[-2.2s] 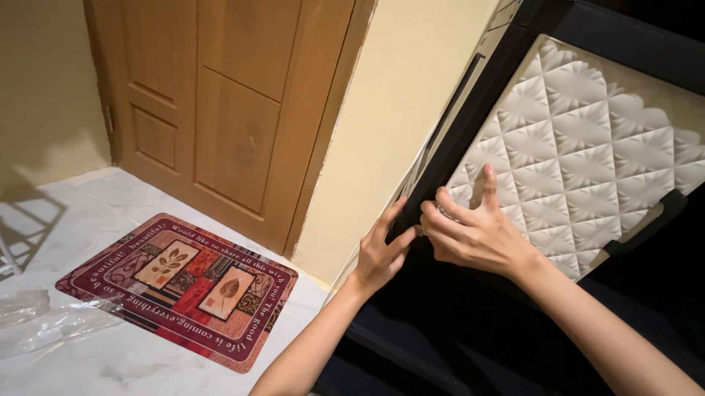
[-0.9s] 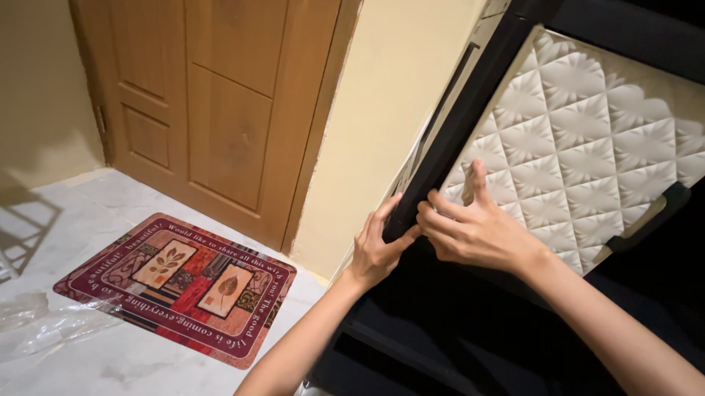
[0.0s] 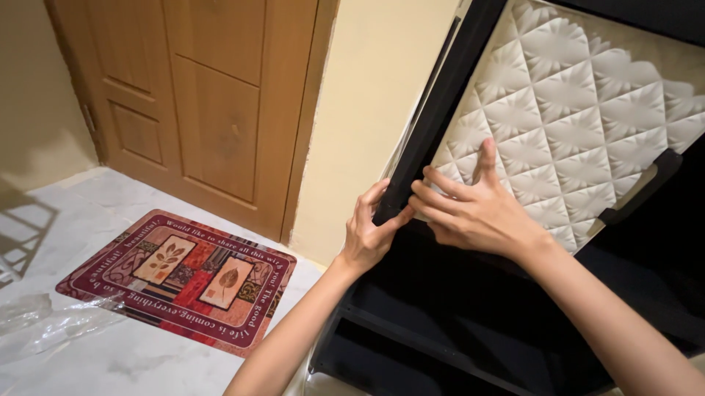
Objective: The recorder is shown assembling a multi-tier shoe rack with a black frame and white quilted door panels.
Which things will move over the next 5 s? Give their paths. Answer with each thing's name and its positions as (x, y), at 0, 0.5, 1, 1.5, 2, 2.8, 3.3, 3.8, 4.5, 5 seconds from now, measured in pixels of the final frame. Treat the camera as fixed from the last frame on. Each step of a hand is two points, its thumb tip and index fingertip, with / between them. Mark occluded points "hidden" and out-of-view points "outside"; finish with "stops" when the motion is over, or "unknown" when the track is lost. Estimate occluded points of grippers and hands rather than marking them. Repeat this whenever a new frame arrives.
white quilted door panel with black handle: (562, 126) (570, 127) (571, 134) (573, 137) (570, 131) (550, 166) (501, 180) (492, 187) (553, 141) (525, 157)
left hand: (400, 213)/(415, 206) (397, 216)/(413, 205) (403, 220)/(407, 205) (399, 225)/(402, 208) (396, 215)/(405, 202) (404, 214)/(414, 201) (403, 210)/(403, 205) (393, 204)/(399, 202) (392, 205)/(398, 196) (399, 212)/(401, 200)
right hand: (434, 221)/(417, 195) (436, 224)/(417, 193) (422, 212)/(422, 190) (422, 211)/(423, 189) (426, 209)/(428, 186) (423, 211)/(423, 189) (521, 321)/(520, 305) outside (556, 216)/(551, 222) (553, 231)/(548, 231)

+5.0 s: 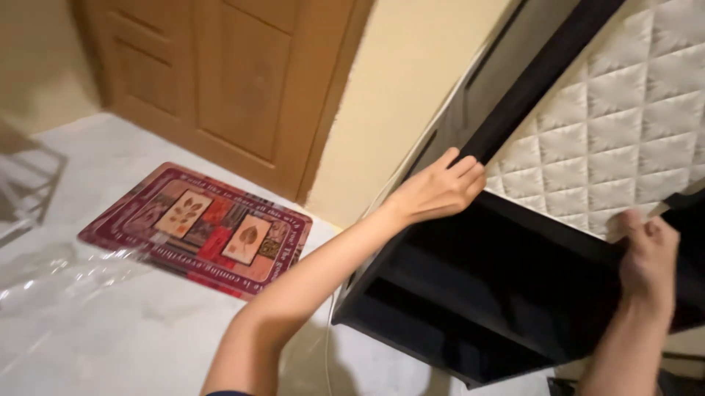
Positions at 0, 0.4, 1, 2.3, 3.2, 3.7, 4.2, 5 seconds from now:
white quilted door panel with black handle: (611, 132) (634, 127) (602, 160) (638, 142) (629, 144) (640, 147) (647, 144) (653, 143)
left hand: (469, 187)/(471, 176) (458, 189)/(464, 180) (455, 204)/(455, 190) (467, 203)/(468, 198) (485, 206)/(465, 195) (488, 208)/(465, 200) (488, 208)/(464, 201) (485, 213)/(475, 199)
right hand: (630, 211)/(622, 211) (622, 221)/(613, 224) outside outside (603, 242)/(631, 257) (611, 241)/(639, 262) (613, 239)/(639, 257) (621, 241)/(648, 245)

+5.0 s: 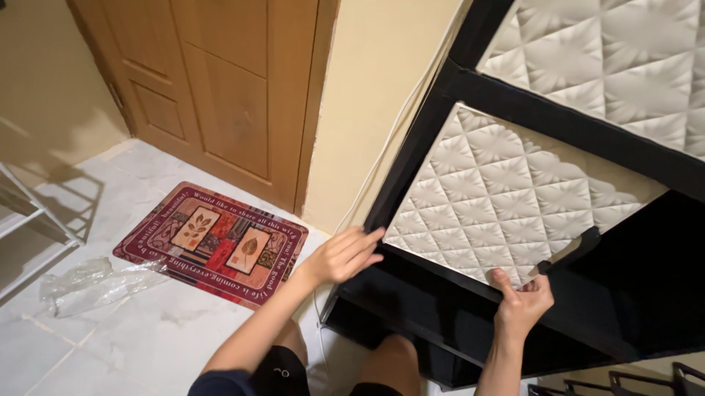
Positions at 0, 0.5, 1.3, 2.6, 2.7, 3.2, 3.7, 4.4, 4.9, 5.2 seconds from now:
white quilted door panel with black handle: (509, 198) (510, 200) (511, 198) (506, 195) (507, 194) (514, 199) (498, 208) (507, 188) stops
left hand: (379, 256)/(371, 245) (385, 245)/(390, 238) (386, 238)/(389, 241) (391, 237)/(390, 239) (391, 237)/(391, 239) (385, 240)/(398, 240) (388, 249)/(385, 257) (377, 244)/(355, 225) (369, 223)/(366, 192) (365, 224)/(366, 194)
right hand: (496, 267)/(515, 270) (496, 266)/(517, 266) (494, 265)/(513, 263) (489, 260)/(518, 254) (486, 259)/(536, 259) (419, 234)/(414, 221) (464, 108)/(426, 73) (392, 249)/(366, 227) (396, 242)/(384, 231) (401, 240)/(390, 232)

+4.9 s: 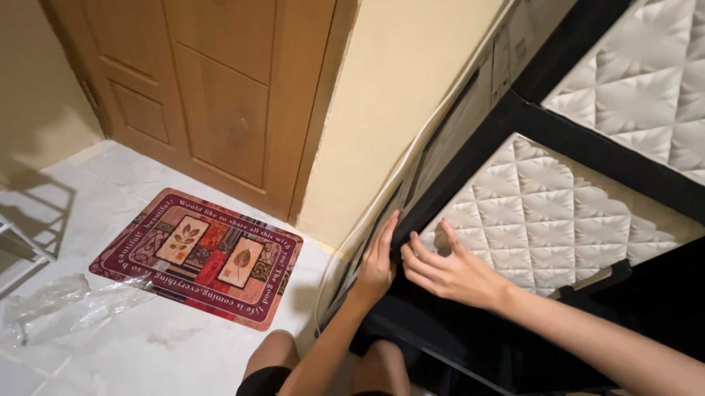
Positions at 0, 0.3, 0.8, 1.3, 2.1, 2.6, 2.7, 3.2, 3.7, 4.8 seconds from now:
white quilted door panel with black handle: (549, 220) (549, 216) (556, 215) (558, 218) (559, 227) (560, 227) (560, 226) (566, 224) (560, 222) (562, 242)
left hand: (392, 248)/(392, 216) (387, 248)/(392, 218) (387, 250)/(391, 218) (389, 248)/(393, 218) (418, 275)/(413, 262) (425, 270)/(418, 258) (423, 267)/(417, 257) (425, 268)/(420, 263) (420, 275)/(418, 265) (428, 283)/(423, 273)
right hand: (424, 270)/(412, 258) (428, 268)/(417, 259) (427, 268)/(417, 255) (429, 275)/(410, 252) (439, 263)/(425, 240) (429, 280)/(420, 249) (430, 275)/(421, 244) (433, 274)/(431, 265) (435, 267)/(435, 256) (470, 297)/(459, 276)

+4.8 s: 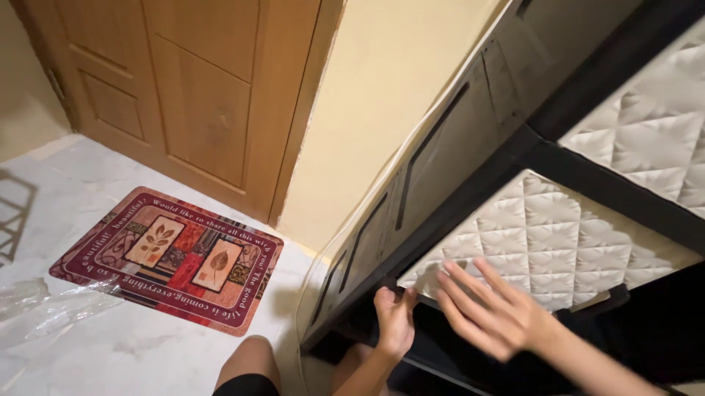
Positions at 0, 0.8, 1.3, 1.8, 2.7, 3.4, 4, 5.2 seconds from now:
white quilted door panel with black handle: (545, 247) (541, 247) (538, 235) (534, 228) (535, 230) (528, 229) (524, 224) (490, 242)
left hand: (416, 288)/(411, 278) (414, 283)/(413, 282) (414, 270)/(411, 265) (413, 265)/(410, 267) (408, 268)/(405, 268) (404, 261)/(405, 277) (403, 261)/(403, 274) (393, 265)/(394, 270)
right hand: (460, 305)/(450, 284) (525, 310)/(544, 307) (524, 299)/(545, 284) (510, 297)/(539, 269) (512, 294)/(541, 276) (505, 295)/(535, 278) (505, 289)/(533, 272) (518, 192)/(506, 157)

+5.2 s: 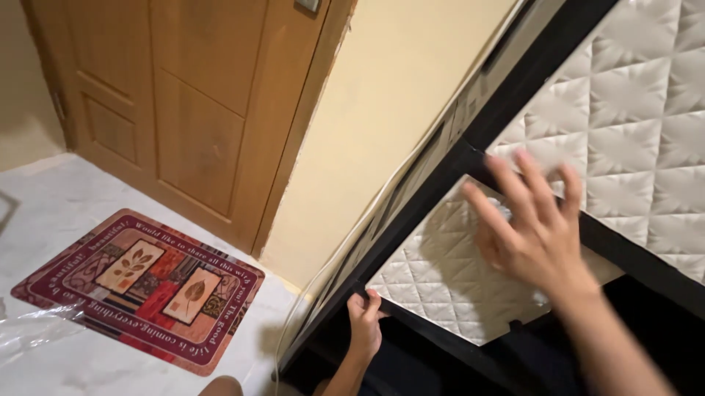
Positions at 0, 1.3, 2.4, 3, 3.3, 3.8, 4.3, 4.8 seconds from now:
white quilted door panel with black handle: (468, 270) (502, 254) (513, 304) (482, 321) (500, 331) stops
left hand: (376, 288)/(377, 294) (386, 301)/(374, 280) (429, 263)/(425, 224) (420, 250)/(413, 218) (417, 254)/(415, 220) (405, 258)/(415, 217) stops
right hand: (486, 216)/(473, 183) (520, 327)/(563, 308) (569, 337)/(562, 341) (537, 322)/(542, 341) (528, 298)/(553, 319) (453, 249)/(498, 252) (471, 229)/(499, 227) (489, 244)/(499, 241)

